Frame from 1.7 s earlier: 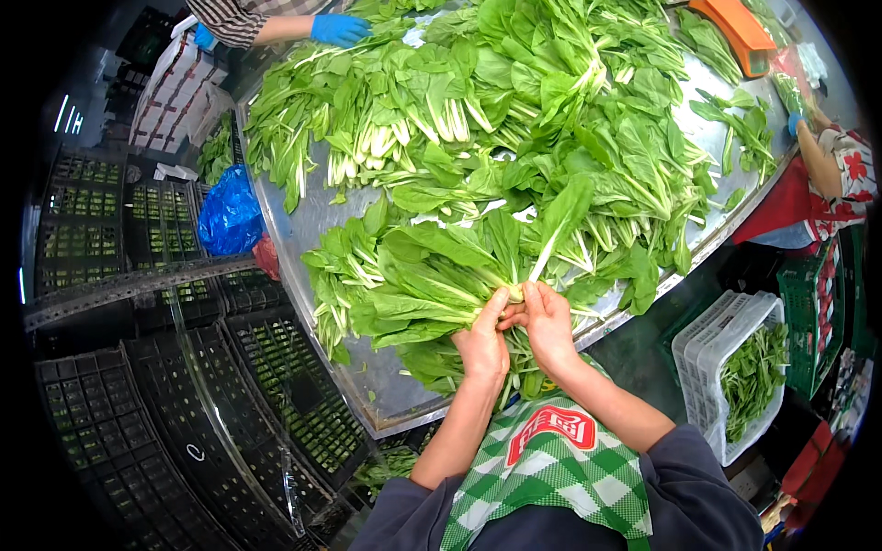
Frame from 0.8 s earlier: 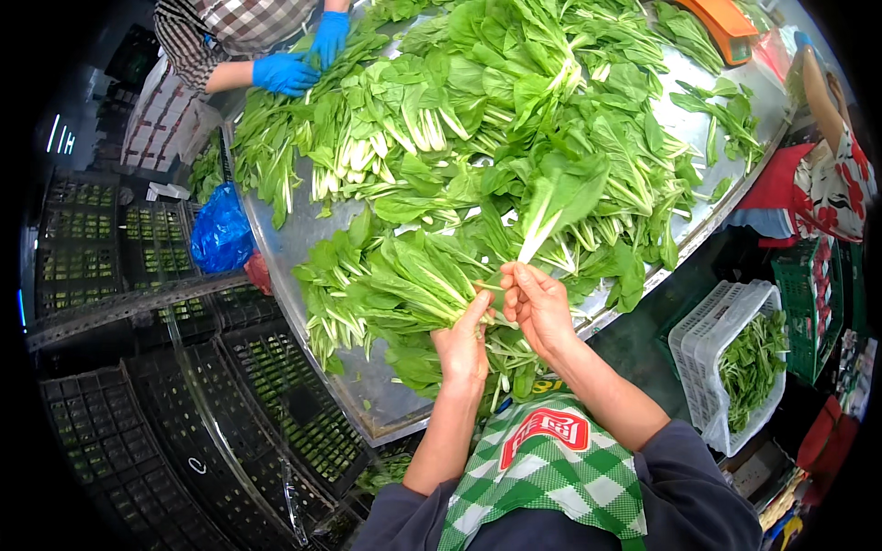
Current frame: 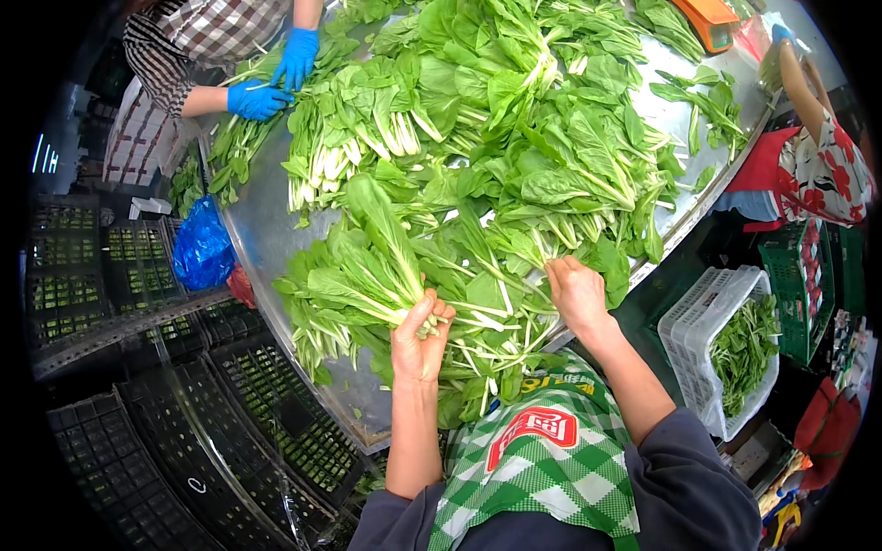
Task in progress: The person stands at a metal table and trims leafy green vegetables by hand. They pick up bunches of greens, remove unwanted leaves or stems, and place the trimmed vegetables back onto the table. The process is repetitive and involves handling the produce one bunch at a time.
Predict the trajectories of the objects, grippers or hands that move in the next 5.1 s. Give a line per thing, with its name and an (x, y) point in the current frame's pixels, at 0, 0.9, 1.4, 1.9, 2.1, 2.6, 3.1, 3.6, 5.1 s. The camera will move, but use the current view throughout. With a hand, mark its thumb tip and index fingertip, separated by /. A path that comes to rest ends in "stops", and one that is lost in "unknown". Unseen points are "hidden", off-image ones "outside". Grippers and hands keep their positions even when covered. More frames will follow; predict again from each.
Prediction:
large bunch of leafy greens: (375, 269) (382, 268) (384, 269) (371, 269) (384, 267) (396, 271) (370, 285) (268, 315) (469, 203)
leafy green sprig: (524, 248) (504, 268) (472, 266) (464, 278) (476, 278) (486, 261) (459, 273) (431, 317) hidden
left hand: (427, 300)/(422, 279) (431, 306)/(431, 295) (429, 301)/(432, 289) (421, 299)/(422, 290) (434, 296)/(436, 289) (447, 300)/(445, 282) (430, 303)/(426, 286) (319, 326)/(314, 308) (507, 281)/(513, 250)
right hand: (546, 277)/(554, 263) (542, 290)/(536, 302) (500, 273)/(491, 276) (502, 273)/(498, 275) (515, 269)/(521, 282) (542, 262)/(540, 278) (506, 277)/(507, 288) (471, 313)/(477, 308) (509, 270)/(518, 211)

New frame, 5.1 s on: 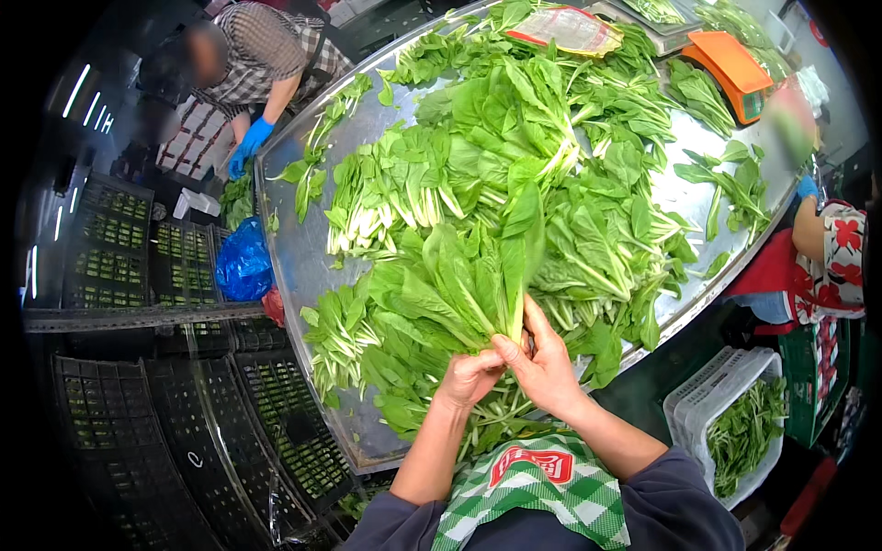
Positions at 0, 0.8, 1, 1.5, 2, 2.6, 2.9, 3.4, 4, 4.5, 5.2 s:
large bunch of leafy greens: (475, 282) (476, 297) (452, 302) (418, 322) (428, 315) (366, 345) (382, 338) (399, 316) (440, 298) (486, 282) (604, 264)
left hand: (500, 352)/(511, 326) (514, 345)/(517, 323) (500, 347)/(503, 329) (469, 350)/(472, 335) (482, 343)/(477, 329) (427, 336)/(421, 326) (443, 342)/(432, 325) (447, 340)/(467, 323) (483, 331)/(491, 308) (540, 316)/(544, 306) (605, 346)/(589, 285)
right hand: (497, 346)/(517, 295) (541, 321)/(533, 312) (516, 332)/(519, 317) (489, 350)/(492, 334) (496, 339)/(500, 334) (500, 345)/(504, 330) (468, 347)/(464, 333) (473, 344)/(468, 357) (506, 341)/(508, 360) (549, 334)/(542, 339) (617, 298)/(585, 287)

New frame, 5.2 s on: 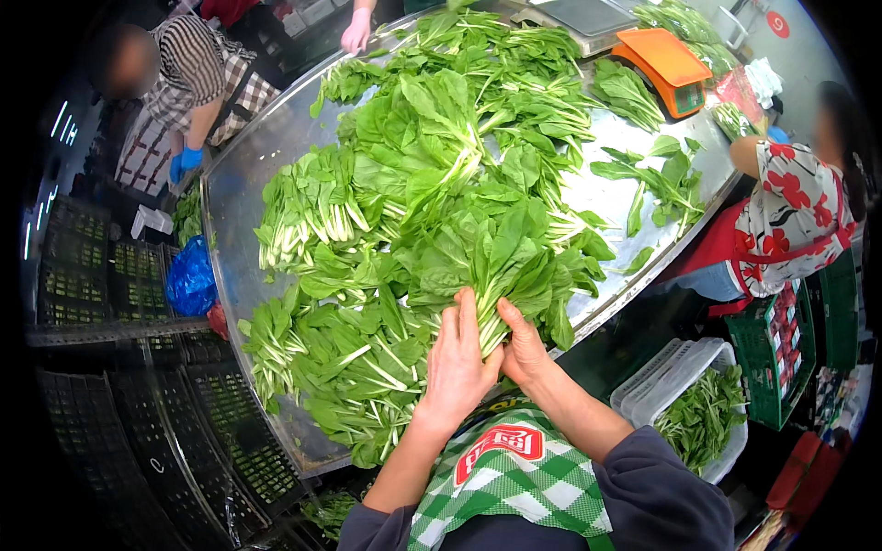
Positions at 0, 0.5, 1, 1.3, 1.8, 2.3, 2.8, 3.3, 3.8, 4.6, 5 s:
large bunch of leafy greens: (489, 269) (472, 299) (435, 312) (431, 300) (485, 295) (546, 229) (598, 187) (604, 178) (658, 49) (663, 63) (650, 61)
left hand: (496, 349)/(468, 290) (491, 371)/(442, 301) (432, 343)/(473, 349) (447, 338)/(465, 338) (476, 344)/(456, 302) (539, 324)/(494, 257) (608, 212)/(576, 155) (584, 174)/(578, 169) (523, 198)/(520, 201) (500, 199)/(496, 198) (390, 326)/(374, 332)
right hand: (504, 302)/(478, 291) (494, 331)/(463, 309) (464, 333)/(452, 349) (464, 310)/(448, 327) (457, 350)/(458, 314) (526, 289)/(507, 262) (588, 259)/(591, 223) (609, 244)/(614, 215) (667, 81)/(675, 64) (678, 84)/(682, 81) (562, 257)/(546, 241)

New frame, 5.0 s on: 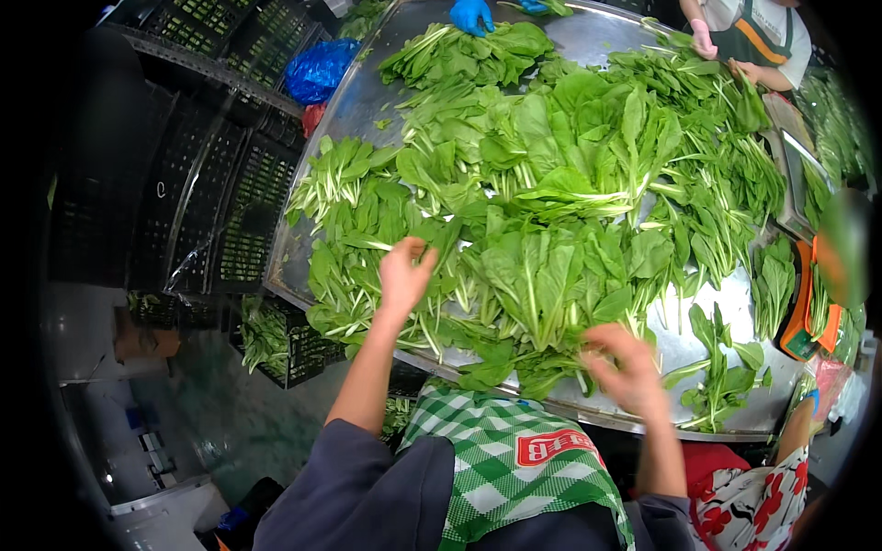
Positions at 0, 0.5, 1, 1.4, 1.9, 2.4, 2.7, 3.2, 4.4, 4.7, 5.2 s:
small bunch of leafy greens: hidden (469, 260) (484, 254) (440, 280) (430, 258) (441, 262) (442, 259) (441, 253) (442, 263) (445, 277) (405, 252)
left hand: (435, 250)/(420, 241) (412, 258)/(406, 262) (389, 265)/(387, 256) (413, 312)/(435, 308) (427, 299)/(426, 290) (431, 305)/(436, 297) (436, 305)/(440, 298) (433, 298)/(438, 291) (427, 290)/(433, 293) (429, 320)/(446, 326) (423, 295)/(437, 285)
right hand: (599, 354)/(604, 331) (476, 303)/(483, 291) (470, 301)/(470, 302) (421, 338)/(418, 333) (440, 316)/(435, 321) (452, 319)/(445, 323) (458, 318)/(449, 323) (450, 314)/(445, 315) (479, 323)/(489, 320) (429, 336)/(429, 327) (448, 309)/(448, 307)

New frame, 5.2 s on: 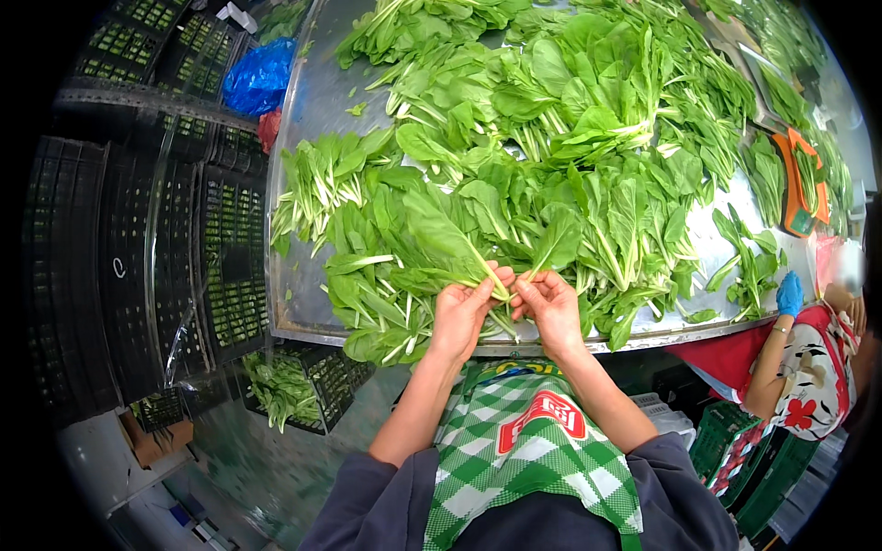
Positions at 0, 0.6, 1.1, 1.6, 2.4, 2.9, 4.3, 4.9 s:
small bunch of leafy greens: (448, 241) (399, 235) (435, 211) (439, 207) (410, 221) (403, 219) (483, 201) (411, 231)
left hand: (489, 280)/(494, 264) (444, 268)/(449, 259) (453, 283)/(464, 265) (469, 283)/(471, 266) (453, 262)/(457, 253) (442, 250)/(447, 246) (483, 280)/(466, 257) (458, 269)/(452, 256)
right hand: (520, 285)/(516, 283) (477, 314)/(491, 279) (468, 296)/(461, 290) (471, 271)/(480, 263) (503, 292)/(503, 287) (493, 348)/(507, 334) (478, 271)/(478, 267) (489, 268)/(480, 273)

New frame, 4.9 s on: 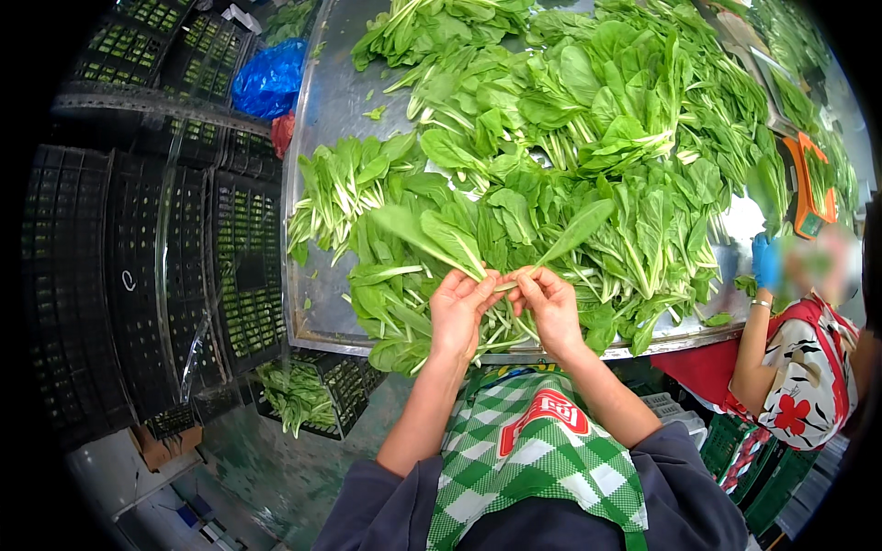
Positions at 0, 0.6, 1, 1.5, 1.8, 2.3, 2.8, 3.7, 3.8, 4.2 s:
small bunch of leafy greens: (441, 241) (514, 252) (451, 240) (480, 248) (479, 245) (444, 258) (465, 242) (437, 256) (427, 260) (411, 264)
left hand: (489, 279)/(482, 265) (504, 303)/(495, 288) (494, 283)/(485, 292) (520, 273)/(531, 282) (515, 271)/(528, 272) (488, 283)/(504, 287) (494, 288)/(500, 284) (460, 297)/(473, 281) (458, 297)/(478, 282) (445, 292)/(465, 292)
right hand: (521, 279)/(512, 284) (495, 303)/(497, 289) (584, 290)/(584, 276) (596, 273)/(608, 255) (553, 289)/(567, 285) (559, 269)/(555, 268) (513, 293)/(518, 290) (490, 313)/(492, 300) (483, 320)/(482, 304) (483, 324)/(485, 319)

